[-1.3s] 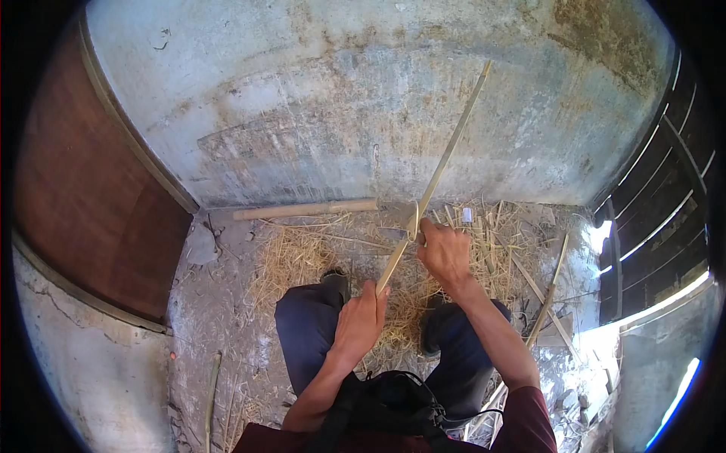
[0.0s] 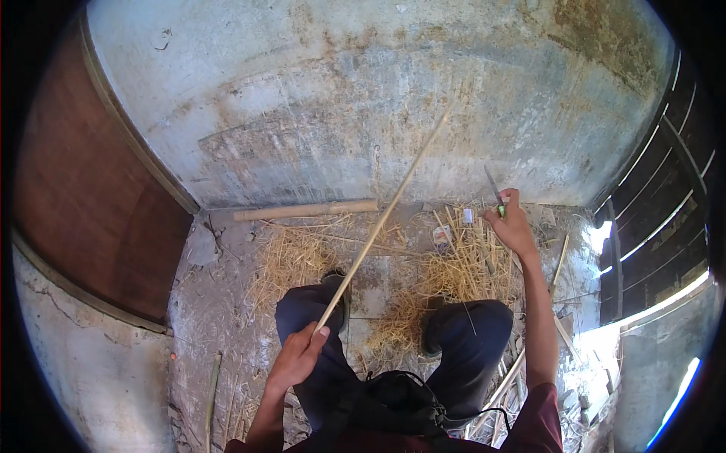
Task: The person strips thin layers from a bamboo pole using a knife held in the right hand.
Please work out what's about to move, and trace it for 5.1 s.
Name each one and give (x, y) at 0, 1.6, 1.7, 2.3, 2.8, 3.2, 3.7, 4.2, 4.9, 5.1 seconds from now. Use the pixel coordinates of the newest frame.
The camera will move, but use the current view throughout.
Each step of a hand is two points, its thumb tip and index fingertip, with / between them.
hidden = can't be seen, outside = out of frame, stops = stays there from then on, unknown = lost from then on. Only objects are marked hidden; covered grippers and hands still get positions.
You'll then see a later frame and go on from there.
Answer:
long split bamboo strip: (372, 238) (415, 215) (415, 215) (415, 216) (416, 211) (415, 212) (414, 206) stops
green-handled knife: (499, 199) (383, 287) (383, 287) (384, 283) (374, 304) (371, 306) (367, 302) (367, 299) (370, 293) (369, 292)
left hand: (325, 330)/(319, 343) (364, 314)/(356, 320) (364, 315)/(357, 320) (367, 314)/(359, 306) (378, 317)/(375, 306) (377, 318)/(375, 307) (371, 316)/(370, 316) (367, 312)/(363, 318) (366, 312)/(361, 305) (365, 311)/(360, 306)
right hand: (491, 210)/(502, 198) (384, 299)/(395, 291) (384, 300)/(395, 292) (384, 297)/(397, 290) (375, 315)/(386, 305) (373, 318)/(383, 309) (369, 313)/(385, 308) (370, 308)/(386, 305) (370, 301)/(386, 299) (370, 300)/(387, 300)

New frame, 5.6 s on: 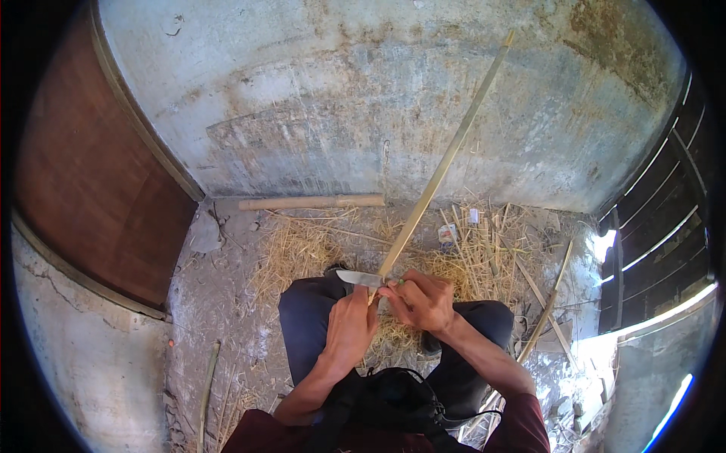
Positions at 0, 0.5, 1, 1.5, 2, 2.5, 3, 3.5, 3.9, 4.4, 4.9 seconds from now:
long split bamboo strip: (422, 204) (421, 203) (405, 213) (410, 224) (415, 229) (414, 247) (414, 249) (406, 244) (409, 253) (359, 233) (397, 233)
green-handled knife: (381, 281) (383, 280) (434, 229) (426, 233) (425, 240) (492, 188) (515, 160) (499, 162) (560, 158) (551, 198) (494, 186)
left hand: (372, 304)/(366, 297) (370, 300)/(367, 292) (362, 312)/(350, 315) (358, 307)/(345, 317) (356, 320)/(342, 328) (346, 337)/(334, 343) (339, 342)/(328, 349) (337, 339)/(324, 344) (330, 345)/(318, 350) (308, 325)/(301, 333) (337, 321)/(327, 333)
right hand: (382, 291)/(395, 289) (385, 289)/(396, 286) (433, 237)/(444, 240) (429, 243)/(437, 243) (428, 249)/(436, 249) (494, 194)/(501, 201) (513, 167)/(519, 176) (501, 161)/(508, 166) (545, 150)/(548, 155) (546, 200)/(557, 188) (475, 186)/(493, 169)

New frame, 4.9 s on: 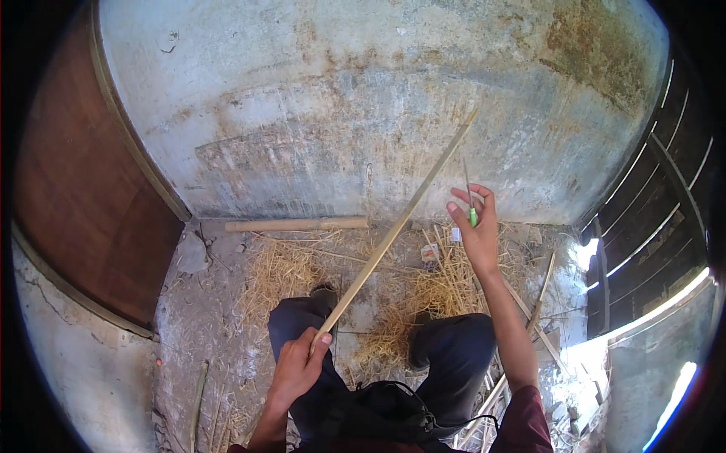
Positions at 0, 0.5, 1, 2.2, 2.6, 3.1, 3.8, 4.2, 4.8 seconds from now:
long split bamboo strip: (380, 251) (392, 254) (369, 253) (404, 255) (405, 257) (380, 240) (384, 232) (386, 233) (391, 228)
green-handled knife: (471, 204) (476, 188) (513, 196) (448, 232) (455, 229) (420, 259) (365, 302) (365, 303) (379, 301)
left hand: (326, 336)/(317, 348) (328, 342)/(319, 354) (319, 337)/(311, 349) (370, 332)/(354, 299) (339, 341)/(339, 345) (329, 322)/(335, 344) (341, 321)/(345, 338) (341, 322)/(346, 338) (339, 322)/(344, 348)
right hand: (453, 205)/(469, 188) (459, 188)/(468, 181) (500, 192)/(503, 182) (414, 235)/(420, 238) (428, 226)/(431, 231) (423, 253)/(427, 243) (368, 313)/(376, 301) (366, 314)/(375, 303) (375, 312)/(385, 298)

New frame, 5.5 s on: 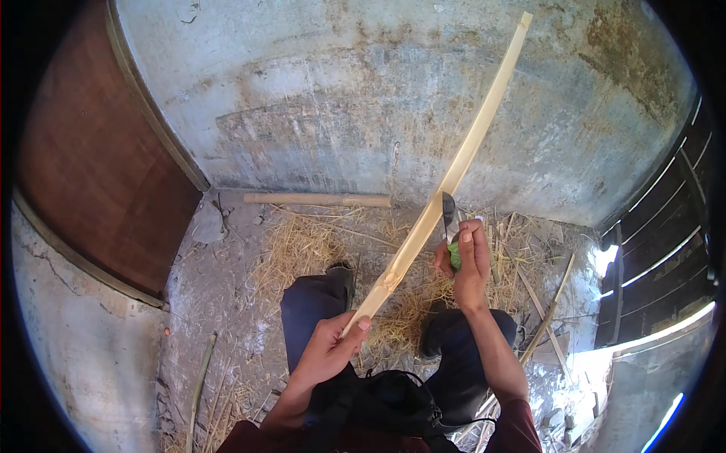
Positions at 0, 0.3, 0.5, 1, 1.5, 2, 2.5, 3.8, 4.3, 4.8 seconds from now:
green-handled knife: (451, 232) (457, 229) (460, 226) (461, 228) (450, 242) (401, 292) (385, 299) (436, 244) (398, 292) (447, 249)
left hand: (366, 322)/(368, 336) (368, 324)/(364, 336) (370, 328)/(368, 331) (368, 328)/(363, 331) (365, 326)/(363, 327) (364, 318)/(369, 332) (367, 317)/(373, 332) (358, 319)/(354, 343) (365, 314)/(367, 332) (369, 315)/(368, 328)
right hand: (467, 230)/(457, 236) (472, 224)/(462, 229) (475, 222)/(467, 227) (472, 221)/(465, 228) (459, 234)/(456, 240) (400, 298)/(415, 284) (382, 310)/(395, 303) (434, 249)/(447, 253) (397, 301)/(415, 293) (425, 255)/(433, 232)

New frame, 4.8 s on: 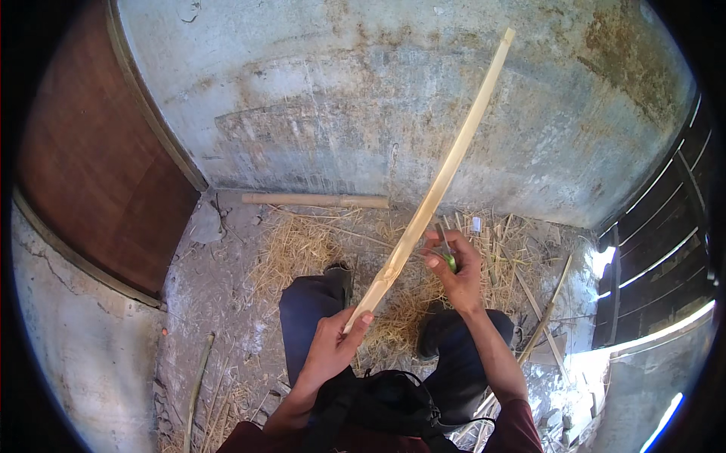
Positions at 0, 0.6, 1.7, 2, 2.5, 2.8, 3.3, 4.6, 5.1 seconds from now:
long split bamboo strip: (423, 215) (416, 213) (399, 209) (403, 206) (414, 211) (414, 212) (404, 212) (418, 241) (417, 218)
green-handled knife: (446, 249) (446, 247) (429, 249) (443, 245) (419, 260) (414, 275) (411, 277) (434, 244) (428, 254)
left hand: (368, 315)/(366, 328) (365, 312)/(364, 324) (357, 303)/(359, 315) (358, 303)/(358, 324) (369, 304)/(369, 323) (369, 303)/(368, 322) (363, 298)/(361, 320) (380, 302)/(368, 297) (380, 291)/(380, 302)
right hand: (423, 256)/(431, 233) (423, 255)/(425, 256) (418, 266)/(411, 263) (442, 256)/(423, 239) (394, 281)/(395, 271) (396, 282)/(398, 271) (398, 282)/(400, 271) (408, 256)/(410, 255) (421, 262)/(427, 236)

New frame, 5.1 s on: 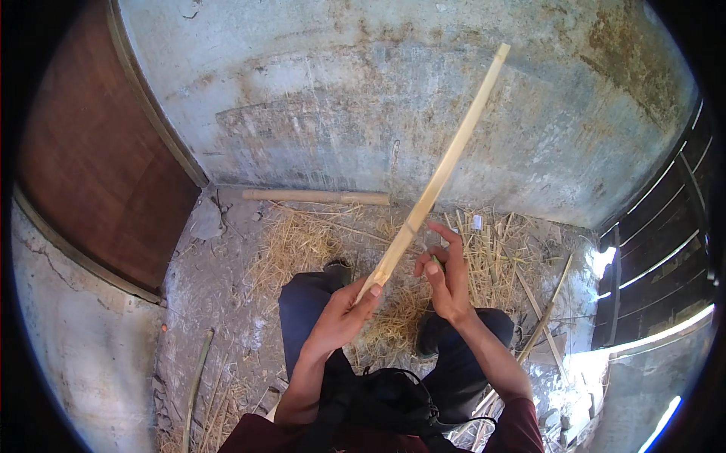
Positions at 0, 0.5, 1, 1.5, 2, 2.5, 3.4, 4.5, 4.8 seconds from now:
long split bamboo strip: (419, 215) (424, 207) (420, 204) (416, 203) (415, 213) (412, 227) (425, 226) (384, 198) (385, 198)
green-handled knife: (429, 251) (396, 281) (392, 285) (392, 277) (426, 241) (444, 223) (446, 240) (394, 271) (394, 272)
left hand: (380, 289)/(380, 299) (376, 292)/(385, 297) (394, 298)/(389, 297) (388, 302)/(375, 293) (382, 312)/(368, 309) (370, 325)/(359, 326) (374, 299)/(359, 292) (359, 286)/(359, 284) (356, 286)/(354, 285)
right hand: (421, 259)/(428, 234) (392, 292)/(403, 279) (394, 293)/(404, 291) (394, 285)/(407, 285) (421, 250)/(431, 253) (441, 226)/(450, 232) (416, 245)/(420, 250) (395, 282)/(401, 265) (393, 281)/(402, 274)

